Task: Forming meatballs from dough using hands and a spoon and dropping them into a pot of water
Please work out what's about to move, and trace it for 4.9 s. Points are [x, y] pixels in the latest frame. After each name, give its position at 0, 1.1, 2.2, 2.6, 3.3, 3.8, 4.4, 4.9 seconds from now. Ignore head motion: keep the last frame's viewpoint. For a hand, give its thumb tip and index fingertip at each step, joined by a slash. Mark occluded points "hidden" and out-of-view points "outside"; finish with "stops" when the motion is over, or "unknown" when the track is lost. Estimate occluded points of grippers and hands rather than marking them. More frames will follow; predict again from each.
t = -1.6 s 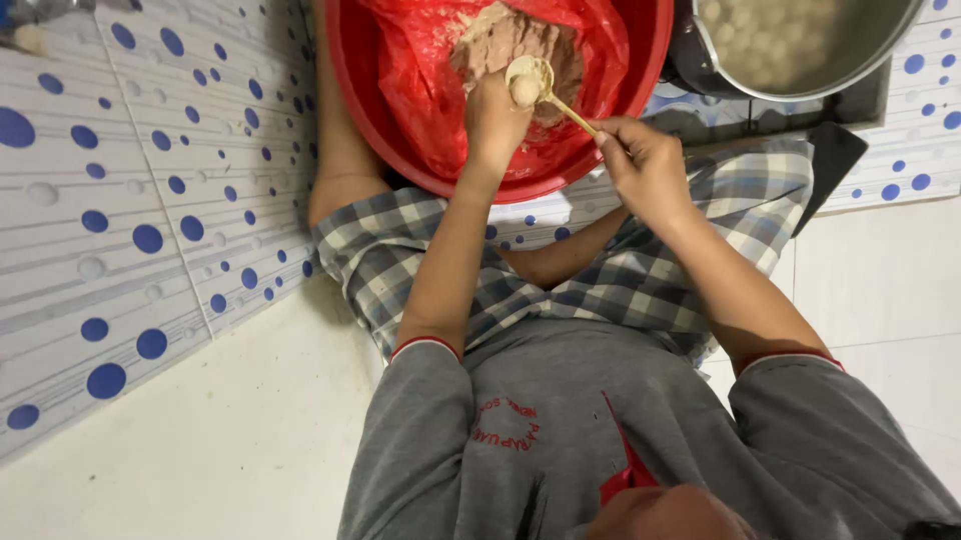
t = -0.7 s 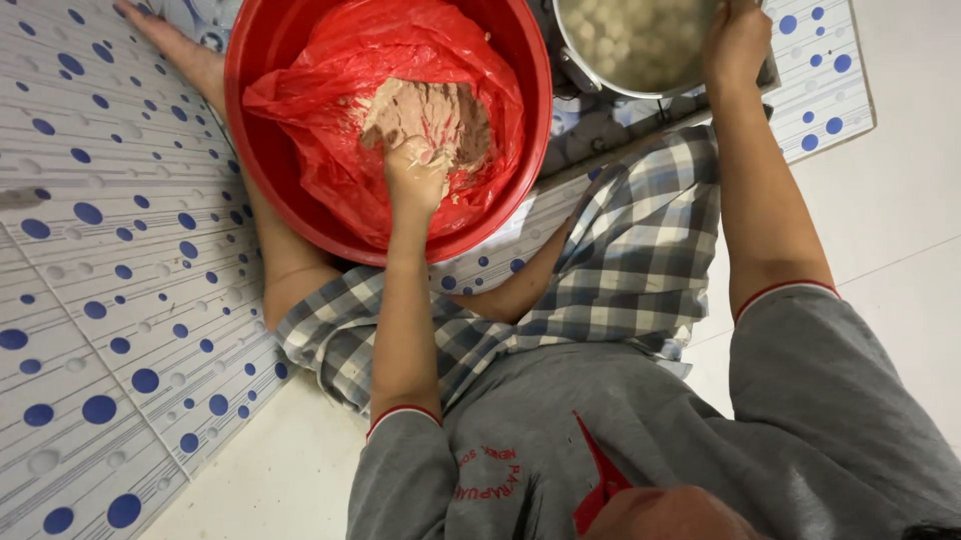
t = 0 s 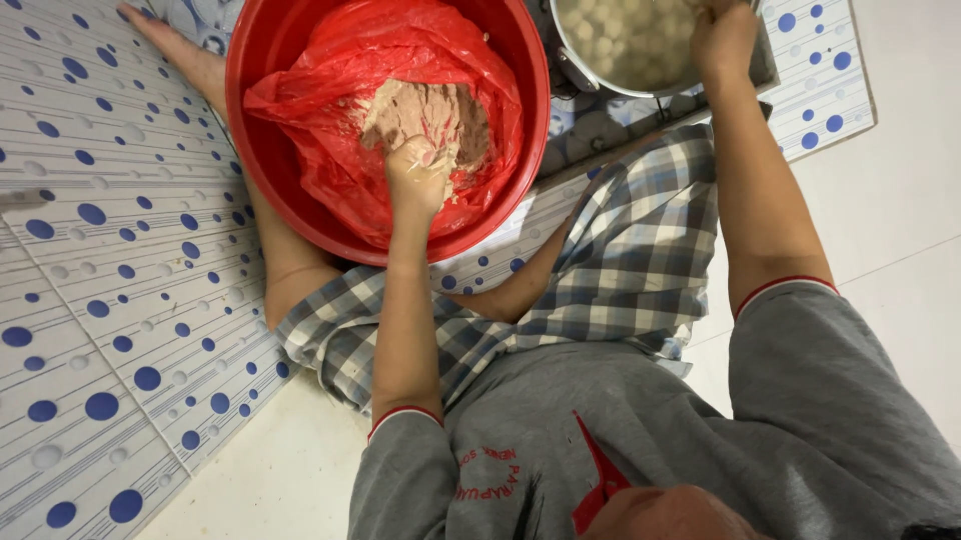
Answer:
gold metal spoon: hidden hidden [481, 189] [467, 177] [499, 75] [469, 90] stops
left hand: [454, 148]/[430, 170] [457, 146]/[447, 161] [448, 157]/[446, 146] [412, 140]/[434, 149] [430, 153]/[398, 139] [401, 144]/[419, 178] [448, 160]/[411, 180] [444, 162]/[423, 146]
right hand: [708, 13]/[703, 18] [710, 36]/[710, 6] [521, 189]/[510, 193] [506, 179]/[493, 181] [512, 107]/[512, 107] [498, 122]/[492, 108] stops

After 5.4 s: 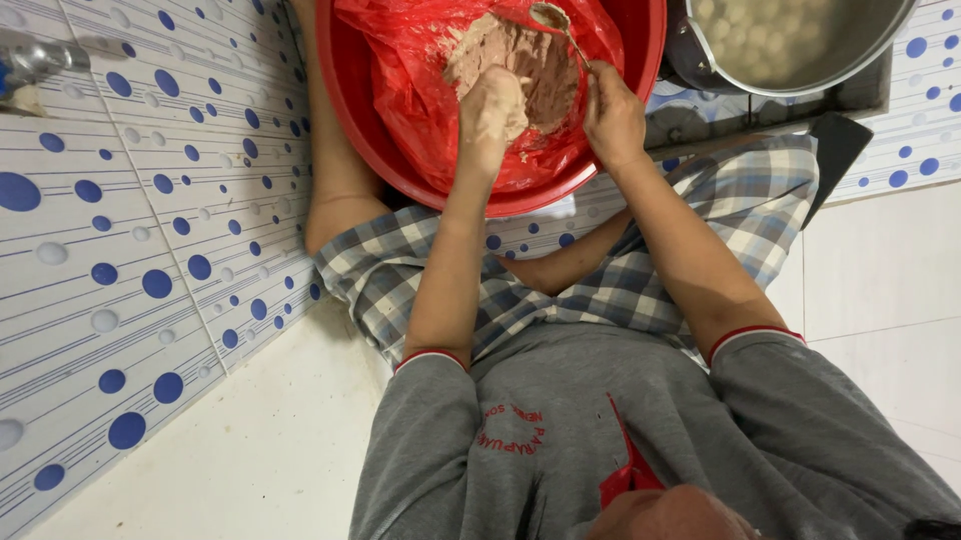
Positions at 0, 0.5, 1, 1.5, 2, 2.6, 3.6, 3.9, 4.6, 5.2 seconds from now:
gold metal spoon: [569, 37] [569, 38] [569, 37] [569, 35] [578, 33] [540, 75] [647, 55] outside [645, 36] [556, 130]
raw dough meatball: [500, 94] [503, 97] [508, 98] [511, 98] [506, 98] [502, 95] [626, 32] hidden hidden hidden
left hand: [501, 84]/[511, 106] [535, 104]/[529, 94] [530, 80]/[534, 99] [546, 108]/[533, 105] [524, 97]/[529, 97] [550, 104]/[539, 94] [524, 108]/[509, 121] [519, 106]/[488, 120] [518, 99]/[489, 109] [496, 88]/[499, 96]
right hand: [592, 80]/[589, 64] [592, 80]/[588, 64] [591, 80]/[588, 64] [592, 80]/[588, 64] [598, 76]/[590, 71] [605, 127]/[584, 94] [684, 101]/[666, 96] [792, 15]/[778, 14] [669, 79]/[658, 69] [581, 164]/[572, 151]

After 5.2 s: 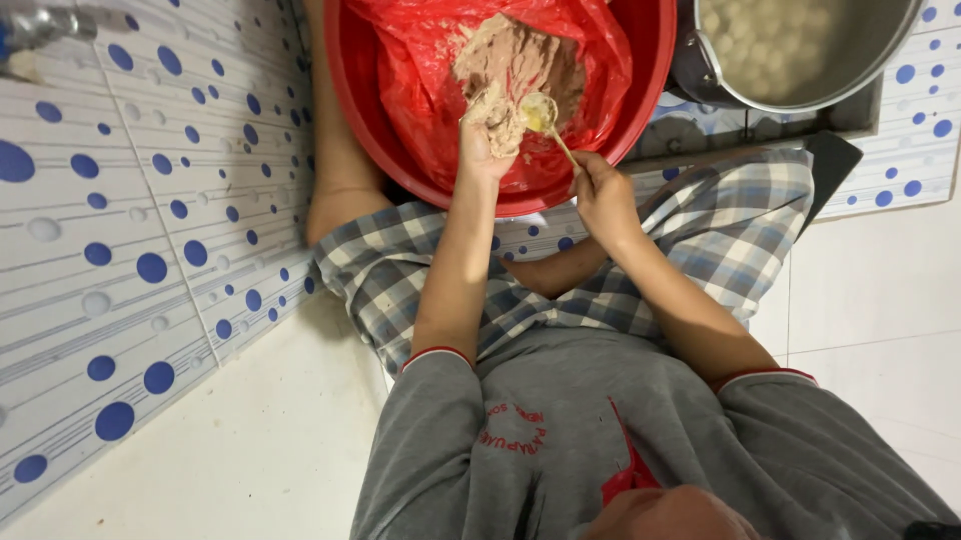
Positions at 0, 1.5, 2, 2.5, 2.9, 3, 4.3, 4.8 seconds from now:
gold metal spoon: [554, 133] [519, 157] [540, 136] [574, 84] [574, 33] stops
left hand: [496, 89]/[499, 97] [470, 83]/[503, 64] [494, 88]/[516, 90] [487, 79]/[500, 80] [521, 114]/[520, 86] [531, 105]/[527, 94] [541, 88]/[539, 91] [543, 106]/[530, 104]
right hand: [578, 168]/[569, 155] [585, 195]/[559, 171] [596, 168]/[570, 141] [611, 127]/[597, 106] [602, 77]/[593, 57] stops

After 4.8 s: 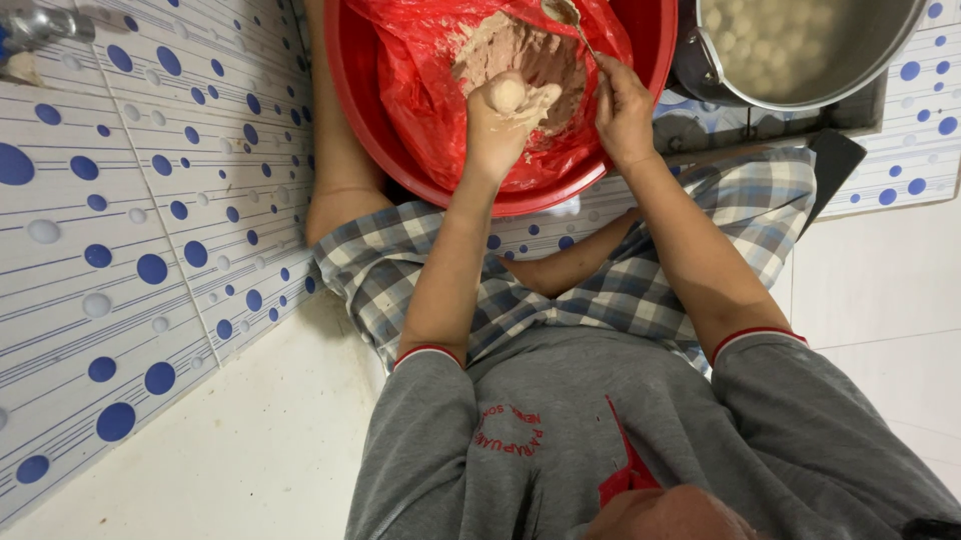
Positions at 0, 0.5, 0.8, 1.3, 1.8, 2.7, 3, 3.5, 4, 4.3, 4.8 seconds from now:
gold metal spoon: [580, 30] [579, 31] [579, 30] [579, 31] [579, 31] [579, 61] [557, 78] [560, 110] [680, 54] [791, 1] [789, 1]
raw dough meatball: [508, 94] [517, 98] [516, 98] [515, 97] [513, 98] [525, 94] [517, 94] [533, 105] [660, 26] hidden hidden
left hand: [550, 104]/[537, 101] [560, 110]/[544, 85] [540, 111]/[538, 105] [542, 93]/[540, 106] [556, 108]/[536, 115] [565, 107]/[548, 84] [567, 102]/[553, 92] [560, 121]/[545, 114] [523, 118]/[516, 116] [513, 108]/[503, 120] [517, 117]/[506, 122]
right hand: [602, 75]/[596, 55] [602, 76]/[596, 53] [603, 75]/[596, 53] [602, 75]/[595, 53] [602, 76]/[596, 53] [630, 107]/[613, 87] [625, 127]/[601, 101] [597, 142]/[580, 130] [712, 108]/[701, 112] [797, 10]/[780, 24] [795, 7]/[778, 17]

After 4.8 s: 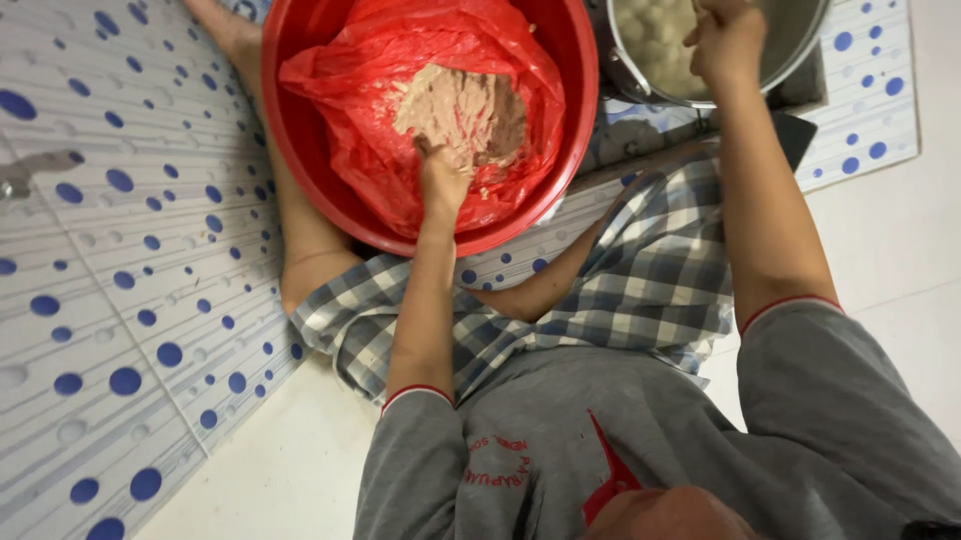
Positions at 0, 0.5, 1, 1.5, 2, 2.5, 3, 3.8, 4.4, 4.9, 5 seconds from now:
gold metal spoon: [697, 8] [701, 32] [698, 20] [695, 21] [687, 22] [697, 34] [712, 38] [698, 53] [702, 49] stops
handful of beige dough: hidden hidden hidden hidden hidden [464, 154] [431, 154] [463, 186] [482, 191] [481, 182] [485, 179]
left hand: [468, 154]/[459, 160] [460, 147]/[470, 111] [435, 132]/[454, 72] [449, 122]/[445, 85] [443, 135]/[431, 98] [473, 157]/[463, 156] [435, 135]/[404, 114] [418, 147]/[434, 129] [498, 169]/[472, 162] [484, 158]/[482, 143] [481, 155]/[480, 137]
right hand: [704, 12]/[689, 24] [702, 64]/[698, 57] [702, 53]/[697, 47] [700, 60]/[696, 57] [691, 61]/[685, 56] [699, 69]/[690, 62] [709, 72]/[706, 64] [700, 82]/[696, 73] [701, 79]/[701, 70] [707, 83]/[703, 75] [708, 83]/[704, 74]

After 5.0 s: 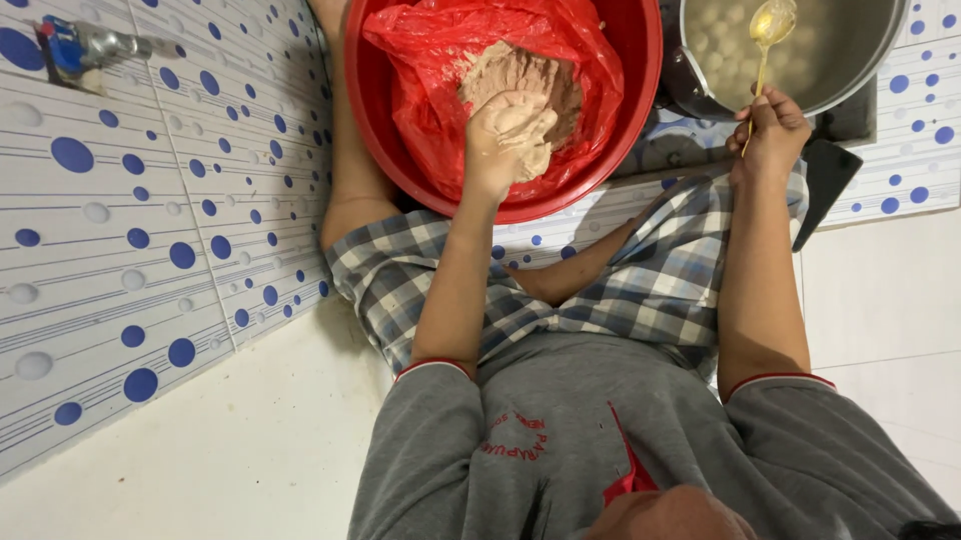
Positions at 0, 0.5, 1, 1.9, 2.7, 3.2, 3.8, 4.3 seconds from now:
gold metal spoon: [763, 58] [762, 59] [763, 60] [762, 61] [621, 63] [559, 88] [566, 123] [759, 52]
raw dough meatball: [510, 117] [507, 109] [512, 114] [510, 113] [517, 105] [520, 95] [538, 108] [744, 23]
left hand: [531, 125]/[534, 104] [547, 123]/[534, 113] [550, 127]/[541, 96] [536, 122]/[532, 122] [553, 118]/[536, 86] [558, 99]/[557, 90] [543, 116]/[541, 112] [540, 119]/[529, 131]
right hand: [757, 97]/[754, 88] [756, 97]/[751, 89] [758, 96]/[754, 88] [757, 96]/[754, 88] [658, 114]/[642, 88] [622, 137]/[595, 103] [599, 150]/[584, 145] [773, 84]/[761, 75]

